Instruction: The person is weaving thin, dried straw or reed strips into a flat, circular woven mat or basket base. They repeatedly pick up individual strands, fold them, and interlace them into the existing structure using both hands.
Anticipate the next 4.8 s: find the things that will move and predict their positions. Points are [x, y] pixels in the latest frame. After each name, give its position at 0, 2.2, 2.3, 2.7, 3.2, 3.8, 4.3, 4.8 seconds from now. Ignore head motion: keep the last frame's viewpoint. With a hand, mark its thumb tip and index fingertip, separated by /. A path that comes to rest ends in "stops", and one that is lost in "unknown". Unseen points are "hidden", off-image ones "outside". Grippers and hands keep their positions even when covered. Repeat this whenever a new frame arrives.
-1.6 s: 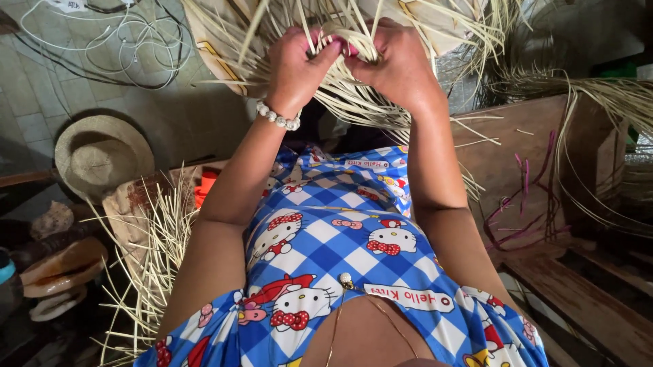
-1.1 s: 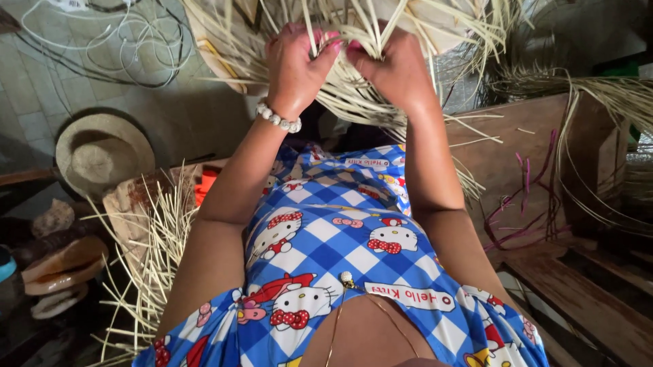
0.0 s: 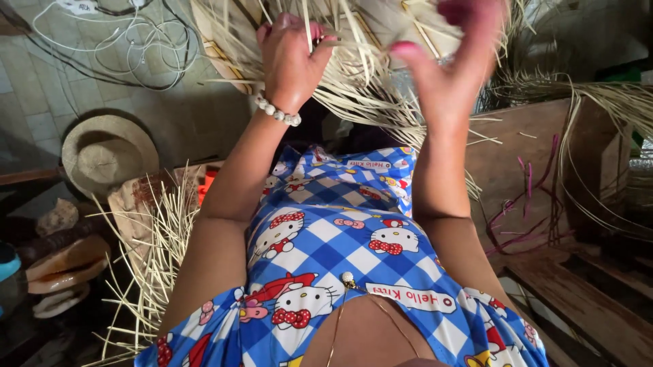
partly woven straw piece: [345, 59] [349, 56] [349, 55] [342, 59] [337, 61] [325, 69] [323, 65] [325, 63]
right hand: [387, 53]/[432, 7] [364, 84]/[379, 35] [369, 79]/[379, 32] [365, 76]/[374, 28] [347, 91]/[360, 25] [326, 55]/[332, 54] [324, 45]/[333, 48] [321, 45]/[327, 41]

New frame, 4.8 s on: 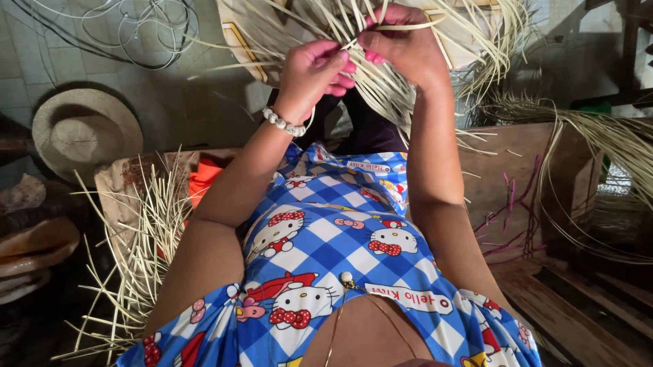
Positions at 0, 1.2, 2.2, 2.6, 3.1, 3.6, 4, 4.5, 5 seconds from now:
partly woven straw piece: [357, 56] [355, 46] [358, 42] [357, 38] [353, 40] [355, 44] stops
left hand: [346, 56]/[349, 53] [345, 35]/[346, 35] [342, 27]/[350, 26] [333, 36]/[343, 34] [340, 28]/[344, 44] [353, 33]/[353, 43] [352, 32]/[349, 32] [354, 33]/[346, 28] [354, 30]/[357, 26]
right hand: [356, 37]/[363, 34] [354, 30]/[351, 17] [358, 14]/[365, 23] [354, 18]/[358, 16] [353, 35]/[354, 28] [355, 59]/[362, 50] [364, 42]/[365, 37] [360, 47]/[359, 42] [360, 48]/[361, 43]

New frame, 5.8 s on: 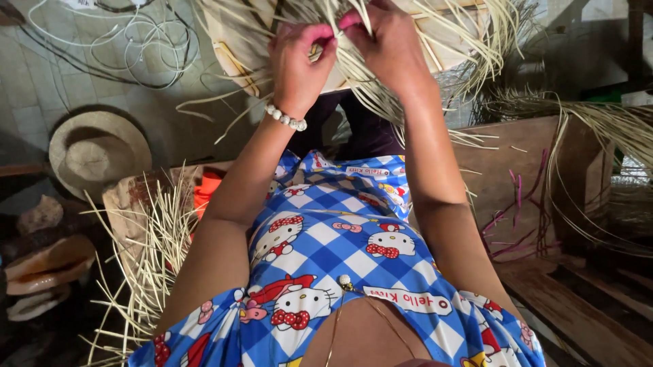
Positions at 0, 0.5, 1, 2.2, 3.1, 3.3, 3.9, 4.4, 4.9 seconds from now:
left hand: [335, 40]/[334, 35] [339, 39]/[337, 30] [345, 44]/[341, 39] [348, 41]/[341, 43] [344, 40]/[344, 33] [351, 39]/[345, 41] [344, 40]/[342, 44] [342, 41]/[344, 39] [343, 36]/[340, 40]
right hand: [347, 28]/[343, 28] [354, 34]/[349, 32] [345, 40]/[347, 36] [359, 20]/[373, 47] [349, 38]/[359, 33] [348, 33]/[359, 33] [351, 69]/[352, 62] [356, 51]/[359, 54] [367, 42]/[377, 37]

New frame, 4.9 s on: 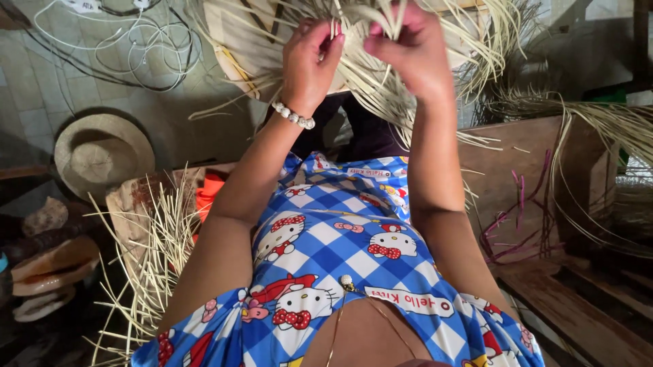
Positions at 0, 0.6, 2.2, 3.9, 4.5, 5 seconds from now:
partly woven straw piece: [351, 49] [350, 51] [357, 43] [377, 44] [338, 86] [300, 143]
left hand: [340, 36]/[338, 40] [344, 38]/[337, 45] [347, 14]/[350, 11] unknown
right hand: [364, 42]/[374, 37] [354, 46]/[362, 44] outside [406, 90]/[407, 77] [374, 121]/[374, 101] [347, 152]/[341, 155]

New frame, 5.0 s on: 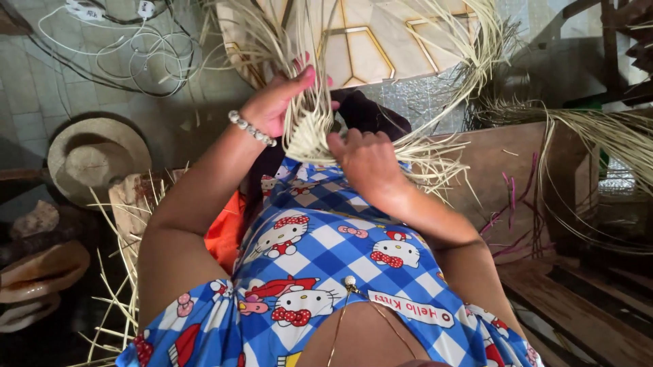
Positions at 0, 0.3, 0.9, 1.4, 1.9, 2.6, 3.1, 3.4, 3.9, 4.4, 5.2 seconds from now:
partly woven straw piece: [308, 133] [312, 122] [357, 47] [374, 28] [373, 41] [382, 23] [392, 25] [391, 26] [344, 28] [348, 33] [342, 39]
left hand: [311, 74]/[321, 71] [300, 18]/[324, 9] outside outside [382, 38]/[357, 32] [382, 25]/outside [399, 45]/[407, 34] [419, 78]/[430, 54] [382, 74]/[379, 66] [405, 72]/[408, 72] [397, 79]/[406, 68]
right hand: [353, 141]/[347, 144] [350, 153]/[337, 137] [362, 116]/[365, 111] [375, 102]/[381, 96] [373, 110]/[390, 95] outside outside [454, 5]/outside [452, 4]/outside [454, 9]/outside [512, 60]/[516, 53]

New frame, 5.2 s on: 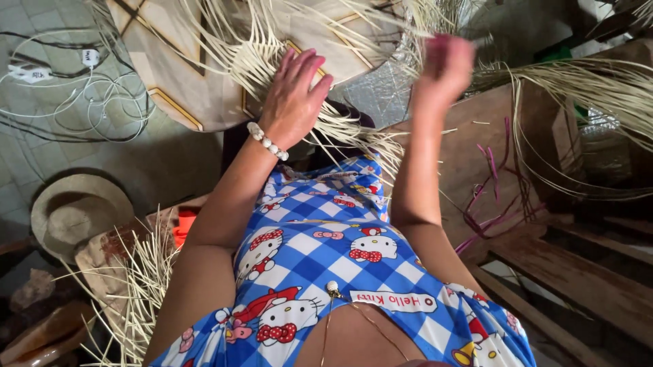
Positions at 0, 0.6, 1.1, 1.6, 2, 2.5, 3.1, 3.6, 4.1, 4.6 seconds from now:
single straw strand: [393, 22] [458, 189] [484, 267] [405, 155] [396, 180] [358, 125] [304, 142] [318, 207] [280, 199] [314, 151]
left hand: [324, 89]/[328, 77] [378, 151]/[390, 136] [413, 264]/[422, 273] [322, 169]/[323, 168] [318, 182]/[311, 193] [253, 195]/[254, 199] [281, 144]/[288, 139] [250, 133]/[258, 128] [220, 137]/[231, 111] [285, 162]/[287, 160]
right hand: [433, 46]/[435, 39] [470, 211]/[474, 196] [622, 236]/[620, 231] [373, 167]/[371, 154] [330, 166]/[326, 159] [471, 69]/[467, 64] [318, 147]/[317, 145] [390, 298]/[392, 291] [342, 167]/[347, 163] [344, 140]/[340, 137]

